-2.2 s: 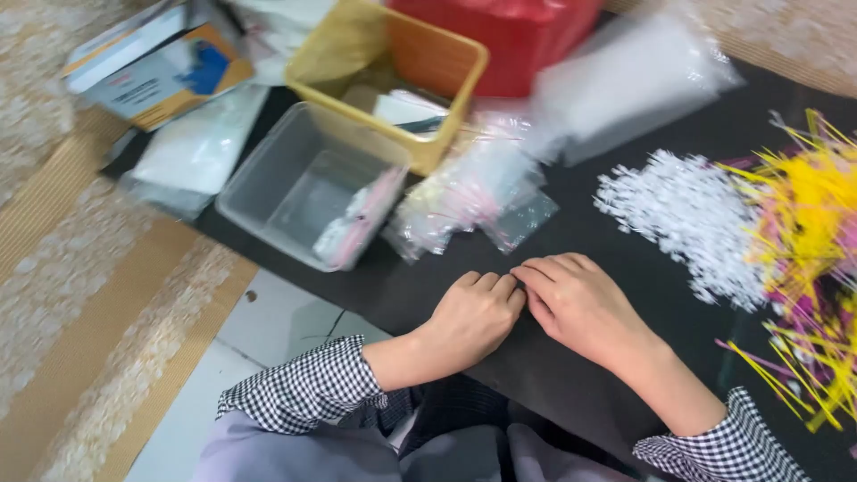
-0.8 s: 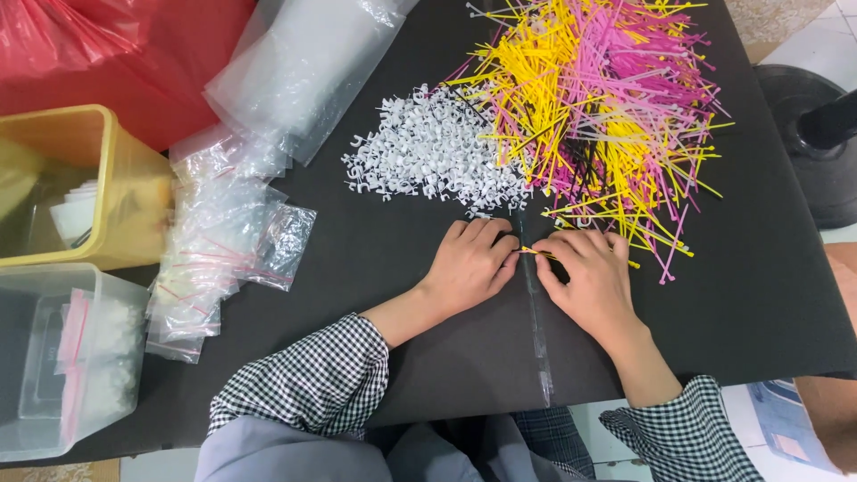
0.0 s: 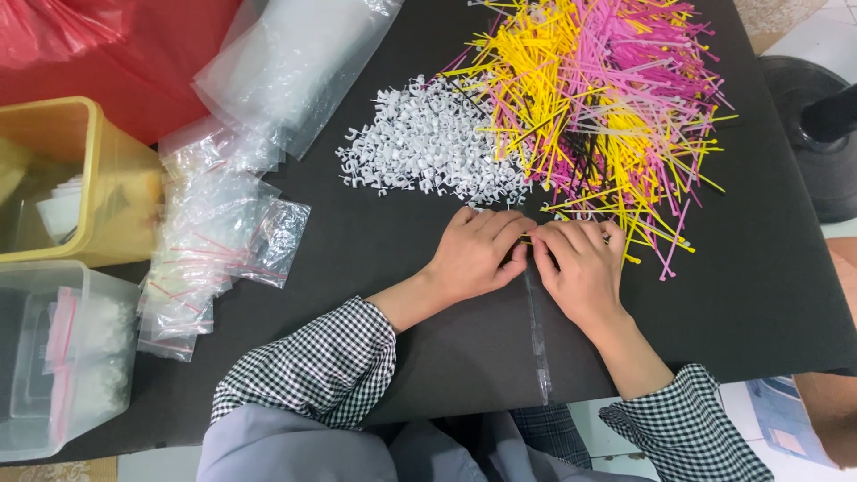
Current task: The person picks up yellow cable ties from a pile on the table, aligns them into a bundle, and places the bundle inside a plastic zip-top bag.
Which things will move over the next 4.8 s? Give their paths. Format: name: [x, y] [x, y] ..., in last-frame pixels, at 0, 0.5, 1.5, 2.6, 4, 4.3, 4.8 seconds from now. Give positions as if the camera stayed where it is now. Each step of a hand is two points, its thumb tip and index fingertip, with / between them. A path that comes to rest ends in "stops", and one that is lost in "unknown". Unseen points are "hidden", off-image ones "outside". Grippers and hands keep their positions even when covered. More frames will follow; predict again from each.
bundle of yellow cable ties: [526, 237] [490, 264] [425, 305] [387, 305] [419, 299] [434, 298] [386, 300]
left hand: [526, 242]/[530, 226] [482, 270]/[483, 263] [398, 321]/[401, 292] [488, 261]/[487, 263] [393, 313]/[390, 301] [426, 308]/[426, 281] [536, 223]/[544, 211]
right hand: [537, 233]/[537, 233] [501, 263]/[496, 261] [468, 304]/[465, 292] [527, 264]/[526, 262] [456, 297]/[456, 292] [478, 284]/[478, 277] [586, 223]/[578, 206]

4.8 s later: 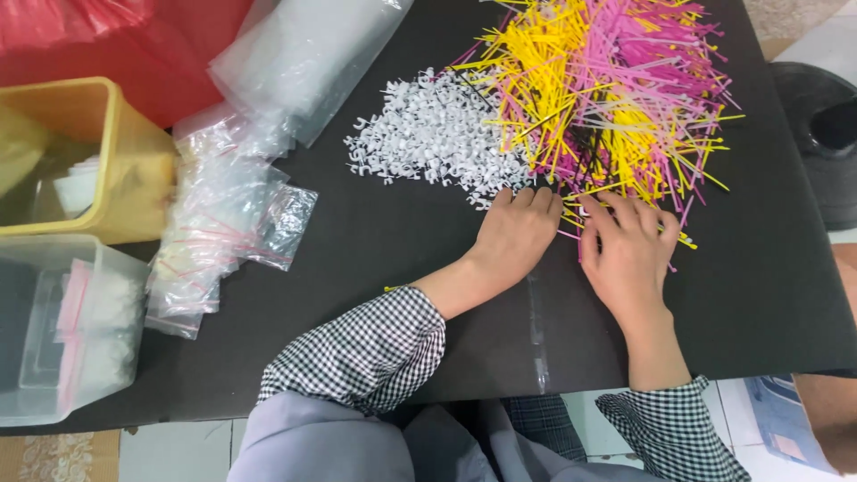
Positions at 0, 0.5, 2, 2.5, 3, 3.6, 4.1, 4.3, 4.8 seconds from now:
bundle of yellow cable ties: [391, 288] hidden [412, 295] [413, 297] [415, 299] [447, 306] [450, 291] stops
left hand: [541, 216]/[550, 205] [539, 201]/[548, 204] [403, 308]/[398, 289] [407, 305]/[401, 292] [404, 310]/[400, 293] [466, 308]/[462, 280] [570, 225]/[579, 224] [566, 222]/[572, 227] [585, 217]/[583, 221]
right hand: [591, 217]/[583, 200] [579, 217]/[575, 198] [458, 294]/[453, 289] [459, 292]/[458, 289] [473, 288]/[467, 278] [537, 267]/[534, 253] [603, 245]/[609, 235] [605, 241]/[604, 235] [620, 232]/[619, 230]

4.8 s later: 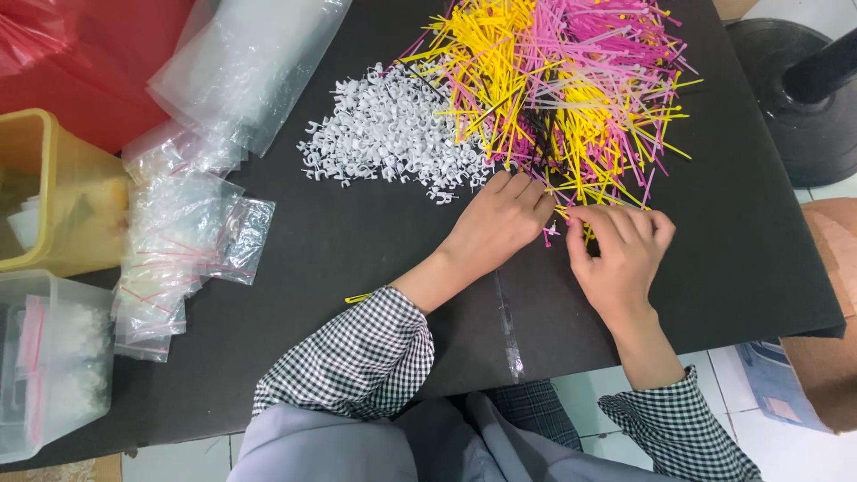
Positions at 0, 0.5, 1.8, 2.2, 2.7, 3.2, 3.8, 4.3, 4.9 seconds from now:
bundle of yellow cable ties: [360, 297] [394, 294] [371, 293] [357, 291] [357, 291] [375, 288] [395, 286] stops
left hand: [539, 201]/[539, 205] [391, 292]/[399, 285] [371, 302]/[369, 282] [496, 240]/[500, 234] [541, 193]/[547, 201] [528, 192]/[534, 197] [372, 296]/[370, 288] [374, 309]/[372, 280] [425, 305]/[426, 276]
right hand: [576, 213]/[575, 211] [458, 275]/[448, 274] [418, 280]/[412, 273] [536, 236]/[538, 226] [571, 212]/[574, 214] [565, 207]/[570, 206] [423, 279]/[419, 277] [409, 294]/[403, 278] [438, 281]/[433, 271]

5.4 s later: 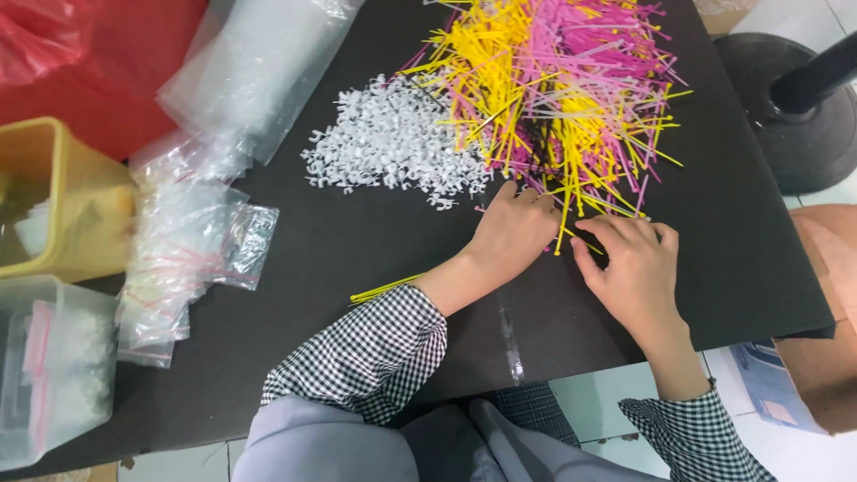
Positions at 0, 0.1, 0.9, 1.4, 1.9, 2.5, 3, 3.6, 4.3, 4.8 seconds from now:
bundle of yellow cable ties: [388, 288] [388, 288] [395, 286] [400, 285] [395, 287] [364, 289] [364, 289] [398, 284] [373, 287] [377, 278]
left hand: [536, 215]/[544, 222] [537, 215]/[544, 222] [470, 234]/[477, 233] [364, 298]/[366, 290] [373, 307]/[372, 282] [477, 238]/[473, 233] [480, 234]/[474, 233] [363, 288]/[359, 283] [369, 294]/[365, 283] [494, 222]/[499, 209]
right hand: [576, 238]/[581, 228] [578, 237]/[583, 230] [536, 243]/[535, 226] [423, 289]/[418, 286] [413, 296]/[409, 271] [510, 224]/[507, 216] [510, 219]/[512, 217] [433, 276]/[430, 273] [413, 283]/[407, 271] [548, 201]/[551, 195]

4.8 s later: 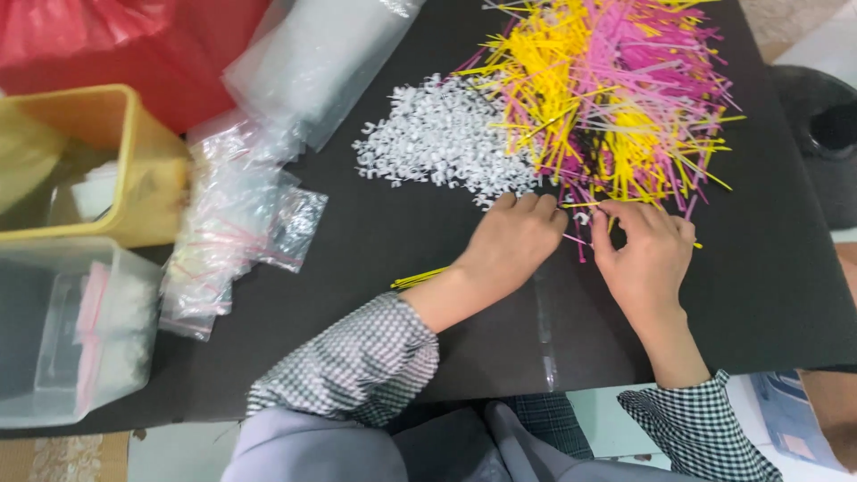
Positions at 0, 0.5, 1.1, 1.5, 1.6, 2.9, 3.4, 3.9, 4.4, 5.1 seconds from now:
bundle of yellow cable ties: [422, 277] [422, 277] [422, 277] [422, 277] [422, 277] [437, 278] [445, 273] [434, 274] [434, 274] [446, 272]
left hand: [545, 230]/[552, 217] [582, 207]/[588, 209] [569, 195]/[577, 200] [470, 223]/[471, 216] [446, 230]/[448, 223] [425, 300]/[425, 278] [429, 291]/[430, 266] [537, 233]/[540, 237] [559, 233]/[562, 226] [407, 284]/[409, 279]
right hand: [600, 214]/[604, 209] [617, 225]/[619, 214] [614, 223]/[613, 219] [555, 252]/[542, 248] [533, 262]/[520, 257] [480, 274]/[483, 257] [479, 277]/[479, 257] [602, 226]/[598, 218] [607, 223]/[608, 220] [474, 274]/[476, 273]

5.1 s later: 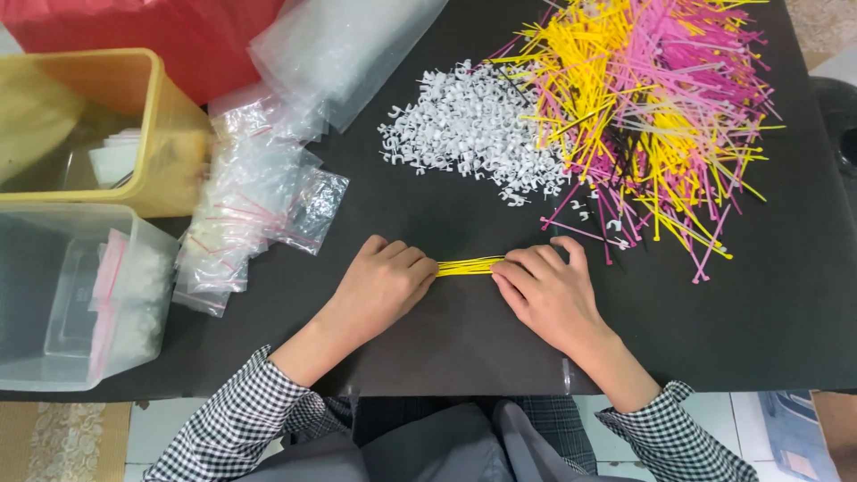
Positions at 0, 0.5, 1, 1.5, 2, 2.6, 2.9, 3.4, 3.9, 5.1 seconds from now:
bundle of yellow cable ties: [465, 266] [469, 266] [436, 266] [436, 266] [436, 266] [436, 266] [436, 266] [466, 264] [453, 269] [460, 267]
left hand: [427, 276]/[429, 270] [447, 276]/[453, 257] [579, 241]/[595, 228] [630, 197]/[648, 186] [642, 197]/[650, 168] [621, 189]/[630, 200] [579, 219]/[580, 226] [455, 272]/[455, 266] [447, 286]/[444, 252] [592, 243]/[598, 243]
right hand: [496, 271]/[498, 269] [493, 273]/[491, 263] [611, 231]/[614, 216] [657, 207]/[669, 189] [689, 200]/[689, 200] [672, 207]/[673, 205] [628, 225]/[628, 222] [559, 250]/[552, 247] [494, 261]/[490, 259] [652, 234]/[657, 220]

